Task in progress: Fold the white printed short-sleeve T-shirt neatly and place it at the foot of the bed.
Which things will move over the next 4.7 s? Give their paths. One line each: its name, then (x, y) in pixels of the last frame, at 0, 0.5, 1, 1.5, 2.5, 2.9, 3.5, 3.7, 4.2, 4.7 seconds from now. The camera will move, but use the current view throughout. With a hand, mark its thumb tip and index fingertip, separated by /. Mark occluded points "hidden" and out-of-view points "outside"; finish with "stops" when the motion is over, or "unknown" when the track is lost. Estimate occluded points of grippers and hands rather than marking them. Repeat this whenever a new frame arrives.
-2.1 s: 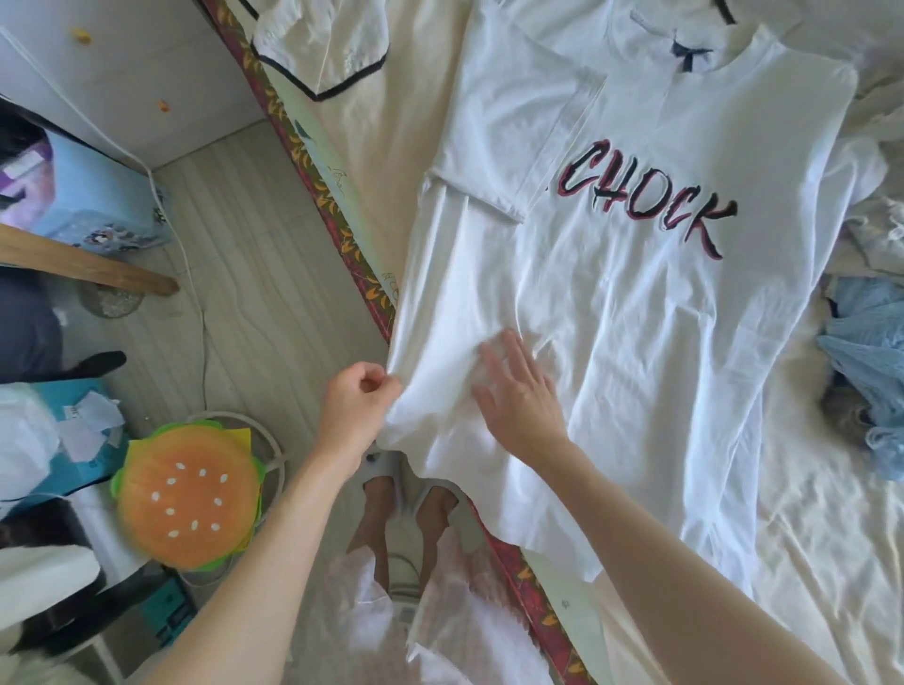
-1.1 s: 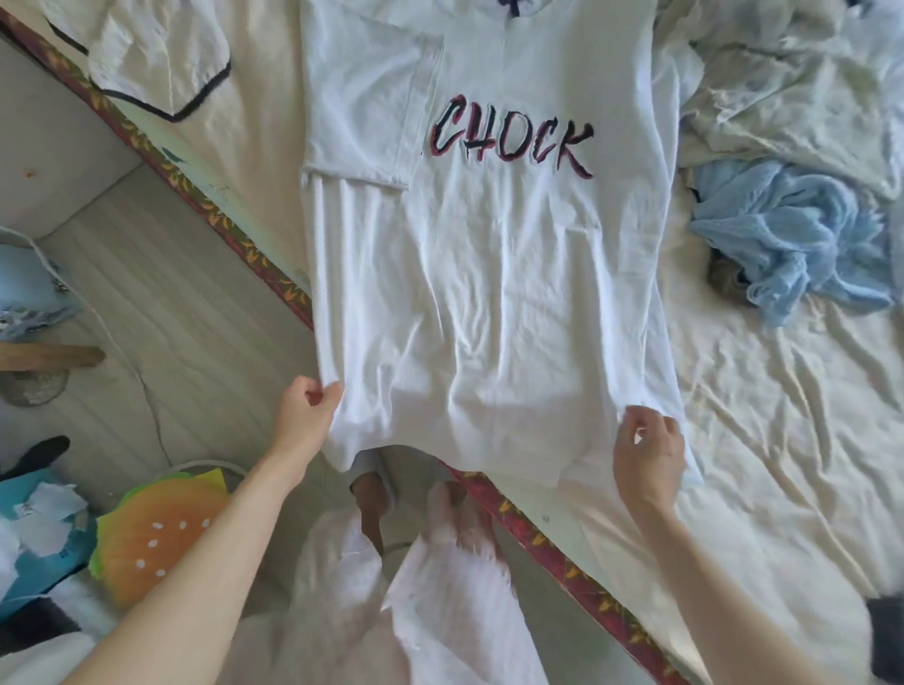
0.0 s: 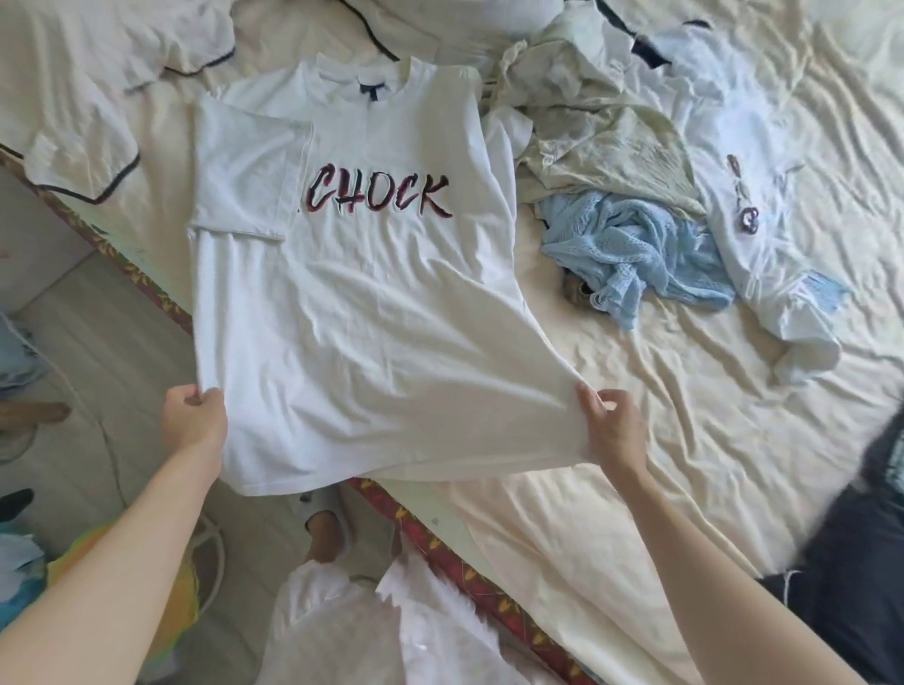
white printed short-sleeve T-shirt: (367, 275) (368, 269) (364, 283) (357, 298) (381, 287) (378, 272) (419, 278) (413, 278) (399, 271) (379, 255)
left hand: (208, 392)/(200, 388) (176, 409)/(172, 405) (226, 447)/(220, 444) (205, 485)/(206, 491) (212, 507)/(206, 491) (416, 441)/(424, 402) (486, 467)/(525, 429) (495, 472)/(531, 444) (447, 369)/(458, 338) (468, 275)/(498, 262)
right hand: (583, 383)/(590, 400) (614, 434)/(616, 431) (412, 469)/(423, 479) (367, 472)/(368, 477) (428, 502)/(426, 499) (595, 435)/(611, 439) (608, 421)/(603, 446) (607, 435)/(605, 453) (565, 351)/(569, 349) (510, 344)/(497, 339)

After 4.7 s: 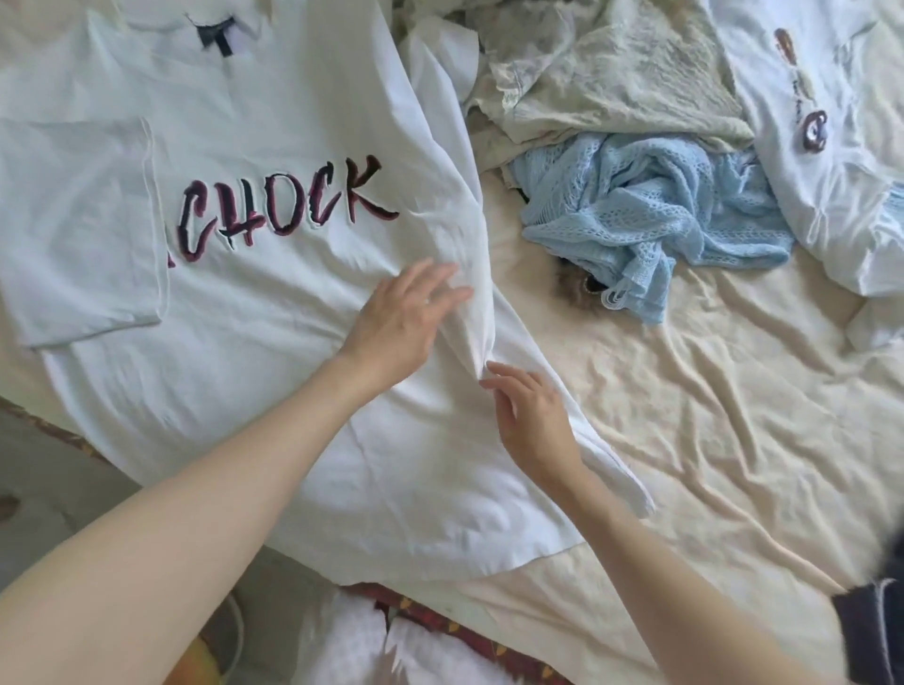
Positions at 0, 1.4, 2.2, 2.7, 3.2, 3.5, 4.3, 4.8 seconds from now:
white printed short-sleeve T-shirt: (290, 311) (368, 303) (336, 301) (325, 309) (320, 284) (302, 296) (330, 288) (316, 268)
left hand: (426, 307)/(466, 278) (552, 255)/(544, 237) (374, 263)/(353, 190) (375, 264)/(352, 187) (356, 222)/(354, 192) (209, 122)/(229, 133) (431, 81)/(407, 93) (332, 91)/(328, 104)
right hand: (503, 392)/(483, 385) (593, 363)/(596, 380) (539, 220)/(530, 230) (474, 152)/(464, 166) (527, 47)/(508, 48) (404, 306)/(390, 281) (473, 206)/(478, 208) (459, 220)/(447, 229)

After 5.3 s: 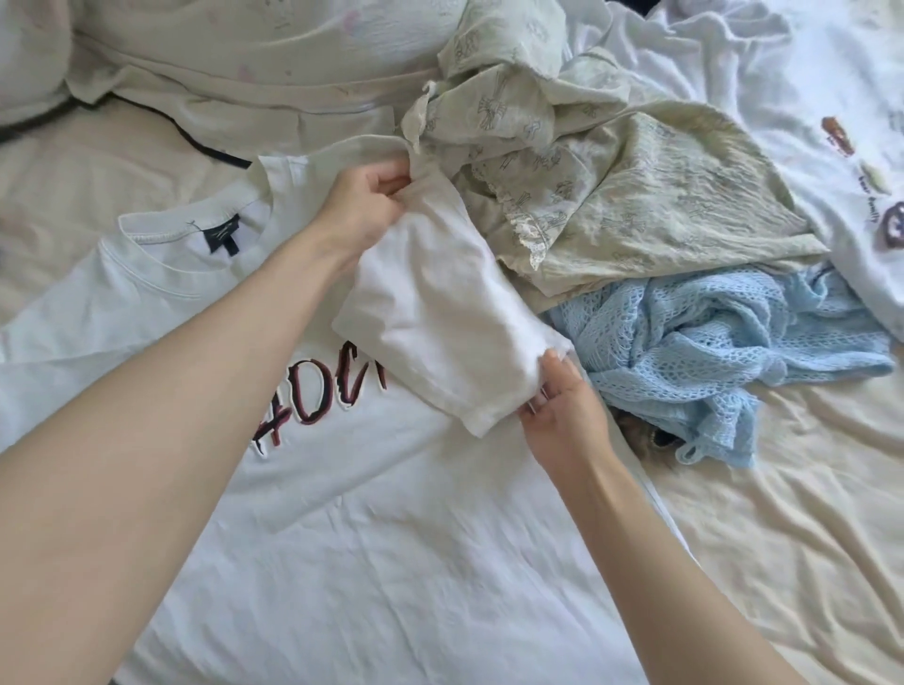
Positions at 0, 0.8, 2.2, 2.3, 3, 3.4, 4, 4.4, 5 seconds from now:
white printed short-sleeve T-shirt: (367, 466) (355, 475) (362, 535) (354, 544) (331, 616) (362, 599) outside outside (207, 513)
left hand: (412, 214)/(433, 171) (357, 289)/(332, 289) (160, 658)/(153, 649) outside outside outside outside outside outside
right hand: (537, 351)/(531, 338) (467, 414)/(477, 406) outside/(378, 673) outside/(401, 683) outside outside/(756, 642) outside (842, 548)/(853, 560) (568, 171)/(568, 160)

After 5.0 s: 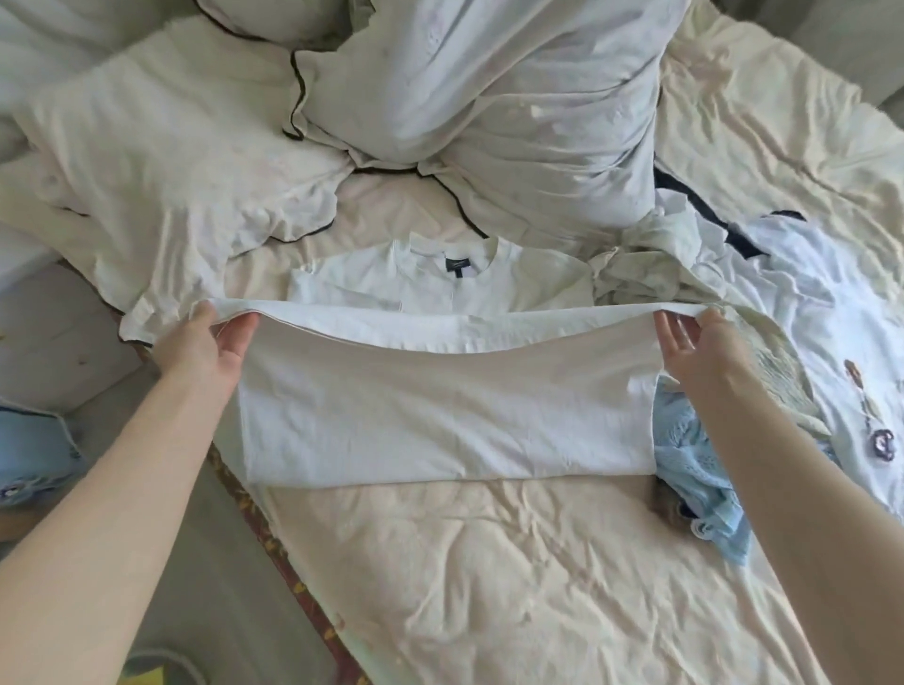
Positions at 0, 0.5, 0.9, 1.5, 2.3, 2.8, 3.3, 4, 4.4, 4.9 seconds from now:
white printed short-sleeve T-shirt: (452, 381) (450, 332) (456, 340) (456, 335) (454, 334) (449, 343) (440, 505) (536, 625) (574, 542) (569, 530)
left hand: (218, 304)/(217, 304) (272, 245)/(275, 237) (395, 304)/(402, 283) (387, 331)/(382, 308) (280, 412)/(262, 423) (257, 422)/(258, 427) (186, 581)/(182, 572) (507, 571)/(501, 577) (593, 684)/(581, 617) outside/(468, 672)
right hand: (693, 306)/(691, 304) (623, 236)/(621, 233) (481, 281)/(477, 262) (463, 340)/(460, 308) (605, 404)/(596, 415) (614, 431)/(620, 429) (650, 618)/(652, 604) outside (696, 661)/(681, 661) (659, 643)/(671, 663)

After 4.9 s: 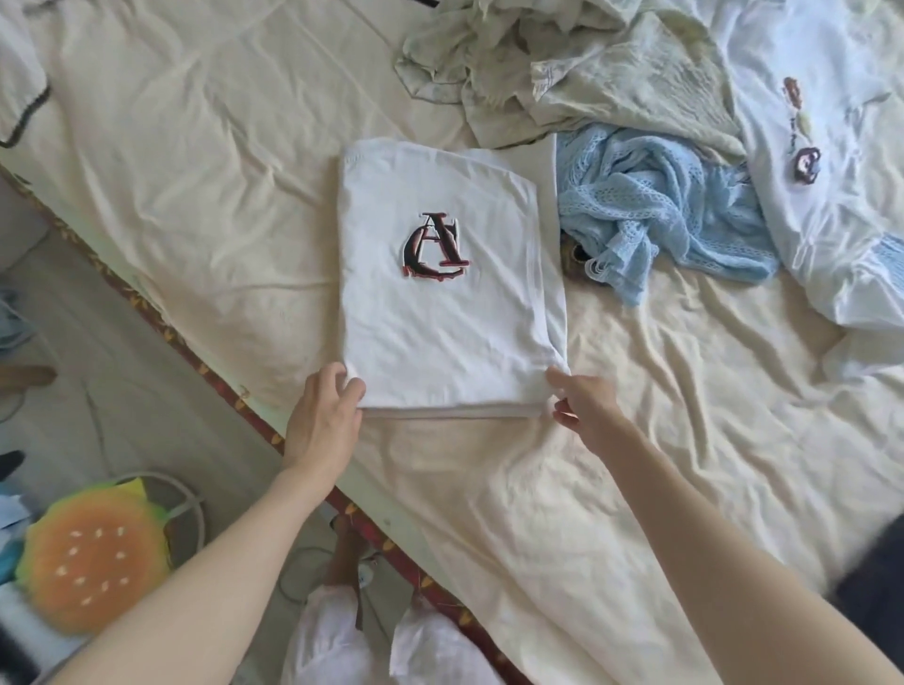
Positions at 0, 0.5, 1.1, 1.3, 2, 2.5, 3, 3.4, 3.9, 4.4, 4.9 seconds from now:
white printed short-sleeve T-shirt: (452, 280) (441, 287) (444, 327) (442, 388) (448, 329) (448, 325) (445, 329) (444, 328) (444, 457) outside outside
left hand: (345, 424)/(352, 409) (330, 416)/(337, 400) (334, 433)/(340, 439) (321, 508)/(332, 512) (313, 302)/(310, 308) (420, 323)/(424, 279) (365, 306)/(342, 263) (355, 315)/(337, 272) (340, 441)/(334, 378) outside/(636, 595) outside
right hand: (545, 377)/(551, 389) (531, 398)/(537, 404) (536, 433)/(533, 427) (530, 513)/(532, 512) (571, 315)/(572, 324) (469, 329)/(475, 287) (518, 333)/(538, 294) (519, 325)/(549, 285) (551, 485)/(590, 424) outside outside

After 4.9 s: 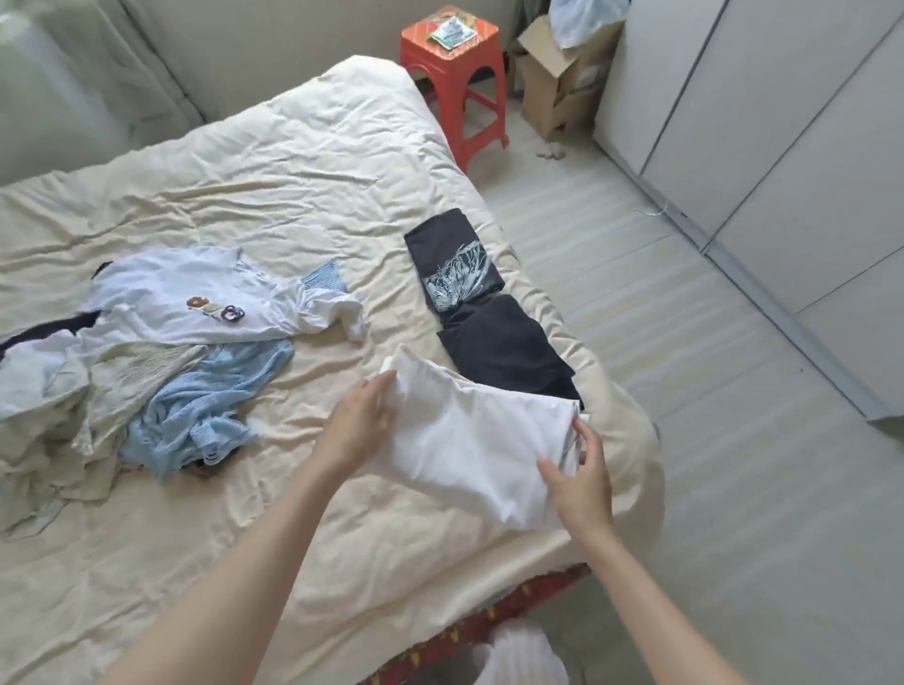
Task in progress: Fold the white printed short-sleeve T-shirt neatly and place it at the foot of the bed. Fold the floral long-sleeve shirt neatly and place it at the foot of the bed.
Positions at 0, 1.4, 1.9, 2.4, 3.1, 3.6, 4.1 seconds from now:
white printed short-sleeve T-shirt: (473, 445) (448, 264) (453, 258) stops
pale green floral long-sleeve shirt: (78, 417) (78, 417) (78, 417) (78, 417) (78, 417) (78, 417) (110, 418)
left hand: (386, 411)/(388, 371) (457, 266)/(461, 241) (372, 264)/(362, 225) (167, 465)/(124, 432) (30, 598)/(3, 572) (141, 525)/(109, 508) (119, 530)/(117, 522)
right hand: (540, 457)/(571, 414) (468, 283)/(469, 266) (435, 239)/(439, 201) (247, 396)/(224, 353) (79, 469)/(71, 435) (113, 446)/(96, 426) (156, 456)/(151, 458)

